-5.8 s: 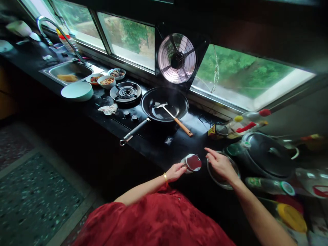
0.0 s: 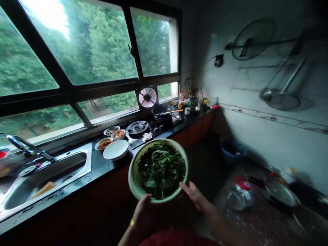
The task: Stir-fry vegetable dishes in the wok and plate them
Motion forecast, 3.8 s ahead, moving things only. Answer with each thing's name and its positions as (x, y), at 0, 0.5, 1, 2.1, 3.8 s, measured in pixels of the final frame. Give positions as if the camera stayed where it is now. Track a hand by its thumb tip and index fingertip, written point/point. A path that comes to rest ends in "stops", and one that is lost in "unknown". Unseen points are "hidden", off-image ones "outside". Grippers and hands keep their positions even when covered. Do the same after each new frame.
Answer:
metal spatula with wooden handle: (173, 111) (173, 111) hidden (177, 97) (175, 103)
light green plastic colander: (158, 171) (145, 129) (159, 117) hidden (160, 90)
bunch of leafy greens: (161, 169) (142, 138) (150, 133) hidden (170, 101)
left hand: (153, 193)/(159, 191) (148, 148)/(147, 148) (163, 138)/(158, 141) unknown
right hand: (179, 181)/(181, 183) (185, 110)/(183, 110) unknown

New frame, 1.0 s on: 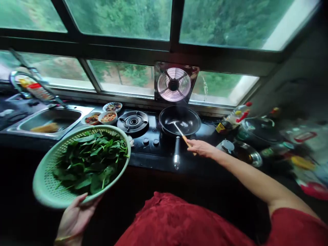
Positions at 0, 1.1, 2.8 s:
metal spatula with wooden handle: hidden (210, 119) (195, 127)
light green plastic colander: (83, 166) hidden (176, 88)
bunch of leafy greens: (91, 161) hidden (187, 118)

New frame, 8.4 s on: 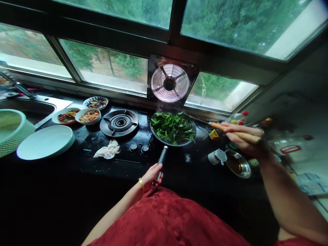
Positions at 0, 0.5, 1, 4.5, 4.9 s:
metal spatula with wooden handle: (211, 124) (184, 122) (201, 155) (209, 142) (206, 150)
right hand: (226, 135)/(222, 131) (191, 130)/(190, 128) (218, 176)/(211, 173) (224, 154)/(219, 150) (218, 164)/(211, 160)

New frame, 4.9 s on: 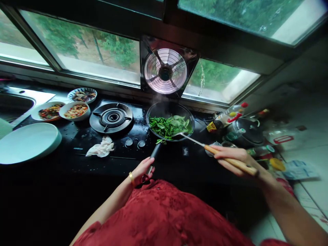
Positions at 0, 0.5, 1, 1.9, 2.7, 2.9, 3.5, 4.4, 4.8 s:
metal spatula with wooden handle: (205, 146) (186, 127) (190, 133) (194, 131) (187, 124) (173, 128) (184, 125) (203, 117) (191, 119)
bunch of leafy greens: (170, 127) (166, 121) (169, 123) (169, 126) (170, 125) (168, 124) (168, 127) stops
right hand: (217, 161)/(210, 157) (201, 141)/(198, 138) (197, 146)/(193, 144) (200, 141)/(196, 137) (196, 133)/(192, 129) (180, 135)/(177, 133) (188, 134)/(185, 132) (205, 114)/(206, 115) (199, 121)/(198, 121)

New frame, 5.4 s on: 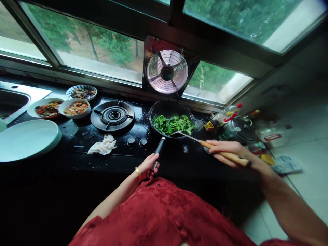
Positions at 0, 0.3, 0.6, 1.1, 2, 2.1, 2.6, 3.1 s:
metal spatula with wooden handle: (201, 142) (204, 119) (207, 125) (214, 117) (203, 113) (197, 119) (200, 144) (195, 135)
bunch of leafy greens: (173, 124) (169, 121) (169, 122) (183, 122) (171, 121) (170, 120) (173, 124) (174, 119)
left hand: (160, 152)/(158, 157) (158, 152)/(160, 159) (140, 157)/(143, 157) (130, 180)/(131, 177) (139, 169)/(141, 167) (148, 161)/(149, 158) (157, 159)/(155, 156) (157, 160)/(155, 156)
right hand: (212, 155)/(209, 152) (213, 128)/(209, 126) (223, 133)/(218, 131) (228, 119)/(221, 119) (207, 110)/(207, 112) (204, 115)/(205, 117) (212, 159)/(203, 148) (206, 145)/(203, 143)

